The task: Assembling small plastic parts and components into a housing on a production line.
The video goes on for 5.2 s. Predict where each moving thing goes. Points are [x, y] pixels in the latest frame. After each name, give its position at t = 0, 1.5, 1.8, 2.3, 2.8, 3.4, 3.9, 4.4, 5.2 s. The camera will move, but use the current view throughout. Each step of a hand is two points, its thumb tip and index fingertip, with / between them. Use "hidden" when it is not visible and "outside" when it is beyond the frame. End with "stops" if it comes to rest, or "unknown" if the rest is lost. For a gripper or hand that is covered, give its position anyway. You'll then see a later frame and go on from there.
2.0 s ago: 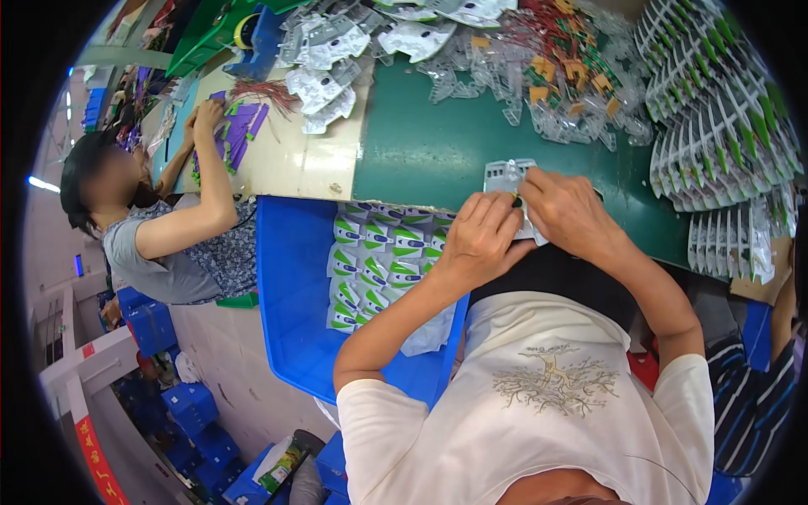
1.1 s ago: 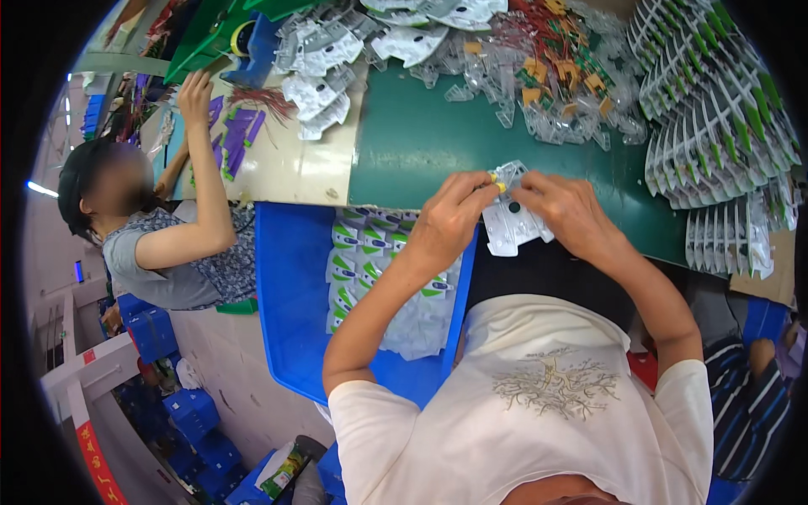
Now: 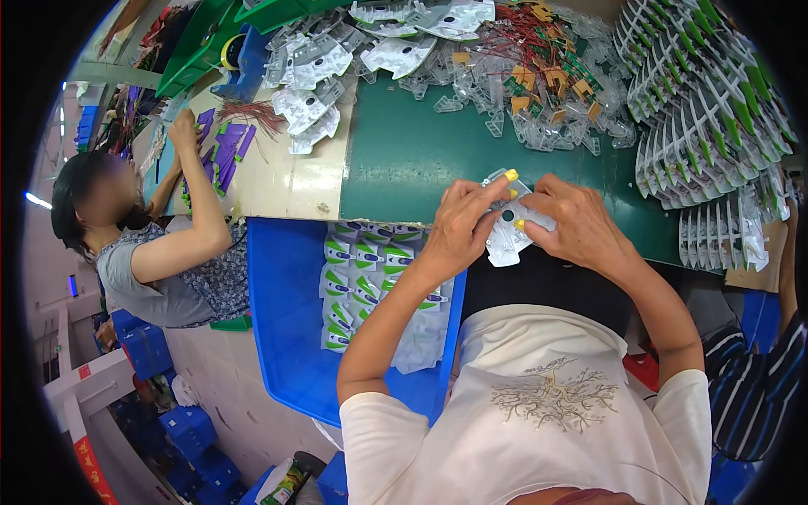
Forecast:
white plastic housing: [508, 220] [737, 257] [765, 232] stops
clear plastic insert: [504, 188] [715, 206] [745, 191] hidden hidden hidden hidden hidden hidden
small green circuit board with wires: hidden hidden hidden hidden hidden hidden [542, 106] [542, 143] [538, 200]
left hand: [497, 216]/[507, 177] [493, 197]/[499, 177] [516, 207]/[521, 192] [501, 211]/[504, 199] [479, 163]/[476, 153] [480, 160]/[477, 151] [480, 167]/[477, 157] [521, 168]/[520, 138] [522, 184]/[516, 165]
right hand: [533, 224]/[529, 205] [739, 288]/[751, 275] [767, 258]/[771, 249] [771, 266]/[778, 252] [581, 112]/[581, 88] [542, 9]/[537, 11] [570, 97]/[570, 98] [595, 193]/[595, 191] [540, 184]/[536, 177]

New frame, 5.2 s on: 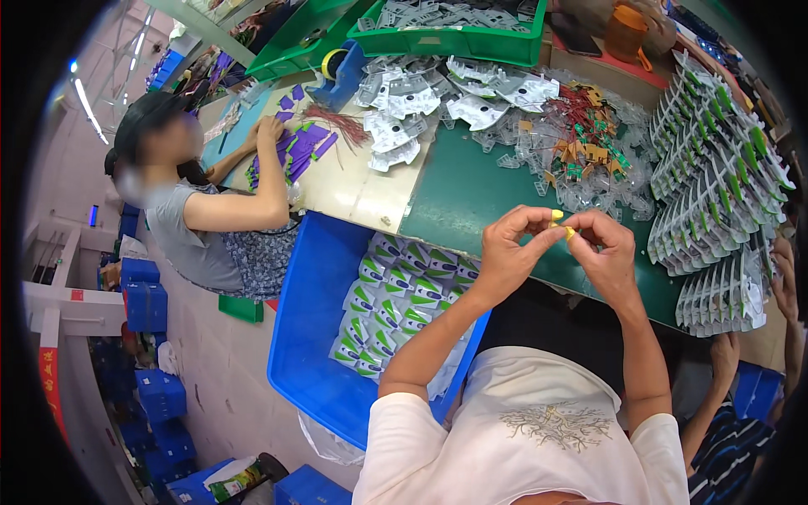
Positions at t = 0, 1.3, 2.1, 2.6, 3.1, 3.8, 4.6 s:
white plastic housing: [390, 131] [388, 135] [538, 261] [539, 263] [543, 267] stops
clear plastic insert: hidden hidden [515, 159] [513, 166] [502, 222] [542, 242] [546, 245]
left hand: [557, 232]/[555, 215] [437, 117]/[436, 106] [534, 283]/[534, 260] [510, 185]/[505, 171] [497, 246]/[499, 233] [531, 267]/[538, 254] [533, 266]/[550, 228]
right hand: [571, 234]/[569, 228] [584, 237]/[583, 235] [553, 266]/[552, 258] [561, 267]/[551, 257] [564, 266]/[554, 256] [557, 259]/[558, 251] [568, 273]/[564, 261]

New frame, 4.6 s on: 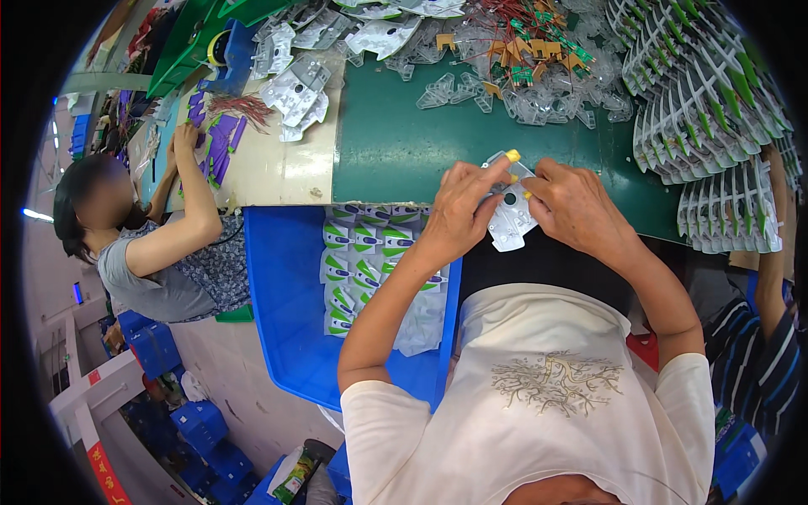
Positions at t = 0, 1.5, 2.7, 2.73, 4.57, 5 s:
white plastic housing: [510, 202] [592, 184] stops
white plastic housing: [295, 88] [295, 88] [295, 88] [295, 88] [287, 90] [440, 186]
clear plastic insert: [505, 170] [590, 159] stops
small green circuit board with wires: hidden hidden [550, 197] [558, 220] [509, 224] [533, 193]
left hand: [496, 198]/[504, 152] [508, 196]/[512, 186] [476, 191]/[473, 174] [478, 187]/[474, 166] [296, 115]/[291, 97] [474, 222]/[483, 196]
right hand: [539, 199]/[532, 185] [639, 196]/[646, 178] [558, 83]/[540, 75] [552, 107]/[535, 97] [479, 198]/[476, 191] [507, 166]/[504, 161]

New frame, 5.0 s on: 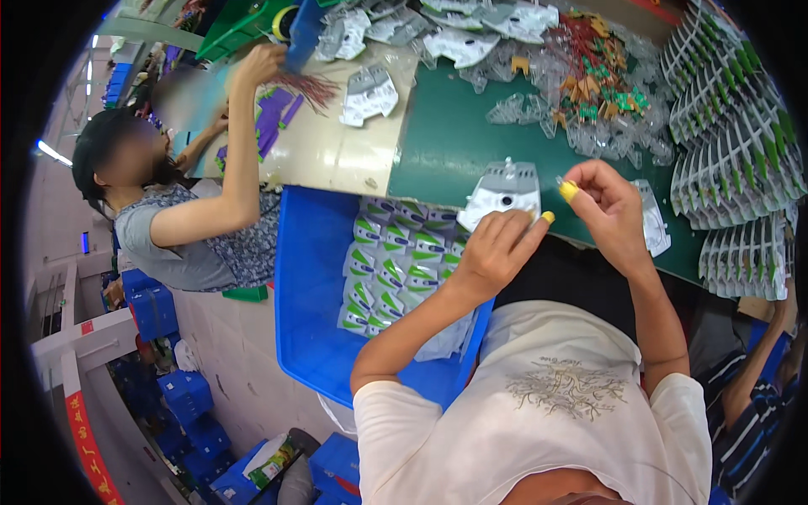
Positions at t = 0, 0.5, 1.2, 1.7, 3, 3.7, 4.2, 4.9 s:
white plastic housing: [504, 199] [521, 202] [523, 201] [520, 206] [527, 206] [528, 205] [525, 208] [540, 217]
clear plastic insert: [506, 111] [506, 111] [497, 137] [462, 175] [527, 178] [528, 178] [530, 180] [525, 189]
small green circuit board with wires: [583, 221] [601, 198] hidden hidden hidden [552, 248] [525, 218] [526, 233]
left hand: [523, 239]/[538, 215] [521, 247]/[515, 222] [485, 147]/[493, 126] [461, 177]/[458, 161] [513, 203]/[517, 171] [516, 205]/[532, 158] [515, 202]/[528, 154] [496, 196]/[509, 172]
right hand: [566, 192]/[564, 187] [539, 205]/[539, 197] [546, 216]/[539, 207] [546, 208]/[536, 199] [548, 205]/[549, 190] [554, 228]/[544, 214] [555, 229]/[546, 216] [582, 235]/[583, 222]

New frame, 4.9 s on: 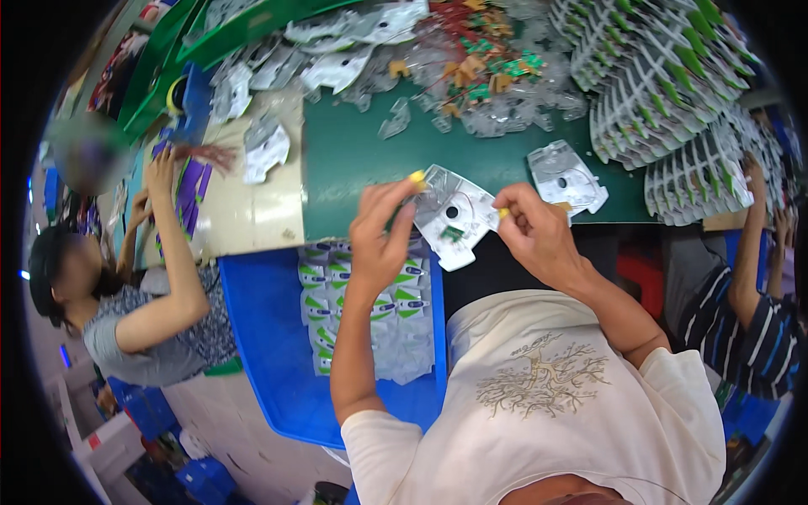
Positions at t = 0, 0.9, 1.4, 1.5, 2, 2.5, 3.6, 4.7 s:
white plastic housing: [265, 149] [265, 149] [265, 149] [265, 149] [265, 149] [265, 149] [432, 195] [439, 203]
clear plastic insert: [395, 119] [395, 119] [395, 119] [395, 119] [395, 119] [395, 119] [395, 119] [427, 170]
left hand: [409, 206]/[413, 178] [477, 219]/[481, 202] [445, 192]/[442, 171] [422, 176]/[415, 147] [428, 177]/[419, 161] [429, 192]/[431, 169] [444, 235]/[438, 214] [413, 202]/[424, 185]
right hand: [512, 216]/[508, 203] [490, 114]/[485, 104] [466, 108]/[460, 100] [464, 126]/[456, 118] [461, 167]/[453, 156] [455, 192]/[446, 183] [446, 189]/[447, 183] [458, 188]/[442, 182]

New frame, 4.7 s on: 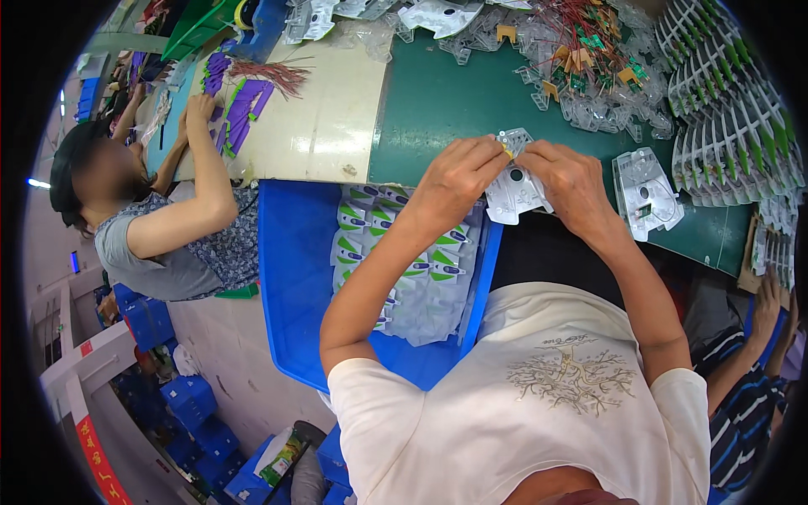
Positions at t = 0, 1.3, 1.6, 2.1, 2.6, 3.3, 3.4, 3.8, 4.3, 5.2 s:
white plastic housing: [645, 193] [645, 193] [645, 193] [645, 193] [637, 194] [728, 226] [729, 212] [743, 223] stops
white plastic housing: [515, 179] [525, 176] [525, 176] [660, 201] [645, 189] [736, 226] [737, 211] [749, 221] stops
clear plastic insert: [513, 144] [520, 145] [521, 144] [637, 165] [622, 154] hidden hidden hidden hidden hidden
left hand: [491, 172]/[507, 157] [503, 169]/[521, 121] [504, 166]/[512, 118] [573, 210]/[587, 175] [605, 228]/[620, 198] [590, 228]/[604, 203] [592, 228]/[605, 203] [571, 206]/[580, 185] [557, 167]/[557, 152] [535, 28]/[496, 2]
right hand: [538, 170]/[524, 159] [543, 198]/[533, 186] [565, 189]/[565, 170] [684, 220]/[685, 208] [665, 217]/[654, 210] [722, 248]/[713, 250] [724, 236]/[716, 237] [727, 263]/[727, 249] [556, 38]/[567, 44] [633, 104]/[625, 99]

